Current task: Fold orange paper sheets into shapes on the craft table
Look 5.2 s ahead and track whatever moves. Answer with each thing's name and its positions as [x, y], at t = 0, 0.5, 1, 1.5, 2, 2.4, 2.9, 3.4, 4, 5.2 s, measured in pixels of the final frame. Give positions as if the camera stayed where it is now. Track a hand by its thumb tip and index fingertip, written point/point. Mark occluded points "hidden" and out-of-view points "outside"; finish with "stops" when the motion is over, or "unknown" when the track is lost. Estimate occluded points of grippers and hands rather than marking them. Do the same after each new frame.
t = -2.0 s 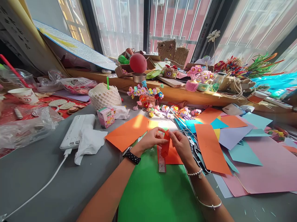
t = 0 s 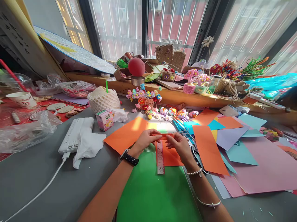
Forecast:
right hand: [168, 135]/[168, 138] [165, 139]/[164, 139] [167, 139]/[165, 137] [165, 138]/[164, 140] [163, 141]/[163, 139] [164, 139]/[164, 139] [164, 139]/[162, 136] [168, 136]/[165, 137] [167, 136]/[165, 138] [164, 140]/[164, 141]

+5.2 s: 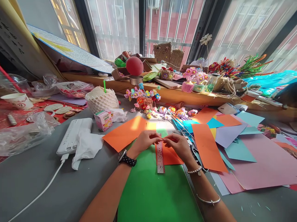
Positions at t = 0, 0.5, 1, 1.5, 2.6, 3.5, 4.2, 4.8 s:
orange paper folded into a thin strip: [162, 140] [162, 137] [162, 135] [162, 136] [163, 138] [161, 137] stops
left hand: [163, 140]/[162, 142] [159, 136]/[158, 138] [160, 135]/[158, 136] [160, 136]/[159, 137] [161, 137]/[160, 138] [159, 136]/[158, 138] [157, 136]/[156, 135] [157, 136]/[155, 136]
right hand: [163, 139]/[163, 141] [167, 137]/[167, 137] [168, 137]/[169, 137] [167, 135]/[167, 138] [165, 137]/[165, 139] [165, 136]/[165, 140] [168, 135]/[167, 137] [168, 135]/[167, 137]

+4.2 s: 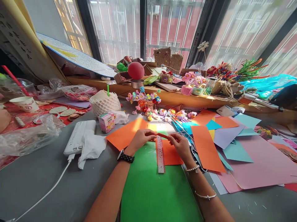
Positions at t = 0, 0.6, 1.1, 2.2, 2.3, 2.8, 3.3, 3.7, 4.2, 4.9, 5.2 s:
orange paper folded into a thin strip: [162, 135] [162, 137] [163, 135] [162, 140] [162, 139] [162, 139] [160, 140] [161, 137] [161, 141] [169, 131] [174, 125]
left hand: [158, 137]/[157, 137] [158, 137]/[156, 137] [157, 133]/[156, 134] [161, 139]/[159, 141] [162, 139]/[159, 140] [162, 138]/[161, 137] [162, 140]/[160, 140] [160, 136]/[158, 136] [159, 141]/[162, 138] [159, 134]/[158, 134] [153, 131]/[152, 128]
right hand: [168, 136]/[168, 138] [168, 137]/[167, 139] [170, 136]/[169, 138] [165, 138]/[165, 142] [165, 138]/[165, 141] [164, 139]/[163, 141] [162, 141]/[161, 142] [165, 138]/[165, 141] [165, 139]/[163, 140] [175, 133]/[175, 131] [178, 133]/[176, 131]

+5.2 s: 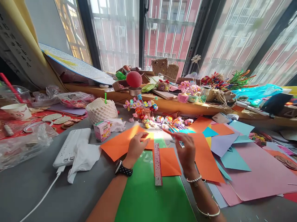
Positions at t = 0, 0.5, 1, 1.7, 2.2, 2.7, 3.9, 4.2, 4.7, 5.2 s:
small orange paper sheet: [148, 141] [147, 138] [151, 145] [156, 148] [156, 144] [156, 144] [156, 147] [161, 158] stops
left hand: [150, 140]/[149, 136] [152, 145]/[153, 142] [150, 137]/[150, 139] [150, 141]/[151, 142] [150, 140]/[147, 137] [155, 143]/[151, 148] [156, 143]/[156, 149] [161, 153]/[156, 161] [162, 153]/[158, 160] [161, 152]/[160, 157]
right hand: [175, 142]/[173, 139] [160, 151]/[159, 144] [156, 152]/[155, 151] [161, 149]/[160, 149] [162, 147]/[160, 144] [162, 147]/[159, 139] [159, 148]/[156, 142] [161, 146]/[159, 147] stops

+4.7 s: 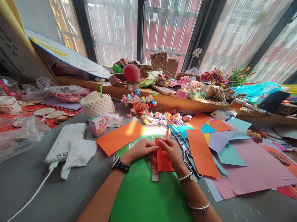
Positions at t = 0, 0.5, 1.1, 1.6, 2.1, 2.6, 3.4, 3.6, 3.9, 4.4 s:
small orange paper sheet: [159, 154] [159, 154] [158, 151] [155, 145] [152, 139] [150, 135] [156, 147] [156, 151] [157, 160] [157, 155]
left hand: [160, 148]/[156, 156] [159, 147]/[158, 153] [158, 145]/[155, 150] [155, 140]/[153, 145] [150, 135]/[150, 140] [148, 132]/[147, 137] [156, 142]/[152, 148] [155, 141]/[151, 147] [157, 147]/[150, 151] [156, 144]/[152, 146]
right hand: [160, 141]/[158, 143] [160, 141]/[159, 144] [159, 142]/[157, 145] [157, 143]/[157, 147] [169, 136]/[173, 131] [148, 151]/[149, 141] [156, 143]/[157, 147] [155, 144]/[158, 150] [156, 143]/[159, 151] [156, 143]/[157, 150]

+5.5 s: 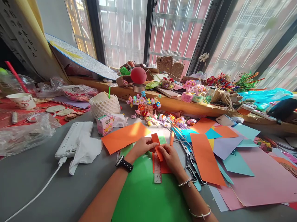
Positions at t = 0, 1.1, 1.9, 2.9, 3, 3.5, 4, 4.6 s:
small orange paper sheet: [158, 147] [155, 144] [158, 148] [160, 146] [160, 146] [159, 142] [157, 141] [161, 136]
left hand: [159, 144]/[157, 147] [158, 141]/[155, 143] [157, 143]/[157, 146] [156, 142]/[157, 145] [156, 141]/[156, 144] [151, 137]/[152, 139] [148, 135]/[149, 137] [157, 140]/[156, 144]
right hand: [159, 146]/[158, 152] [160, 146]/[158, 150] [160, 146]/[158, 149] [163, 145]/[161, 146] [164, 144]/[163, 146] [167, 143]/[166, 145] [166, 143]/[165, 145] [169, 141]/[168, 143]

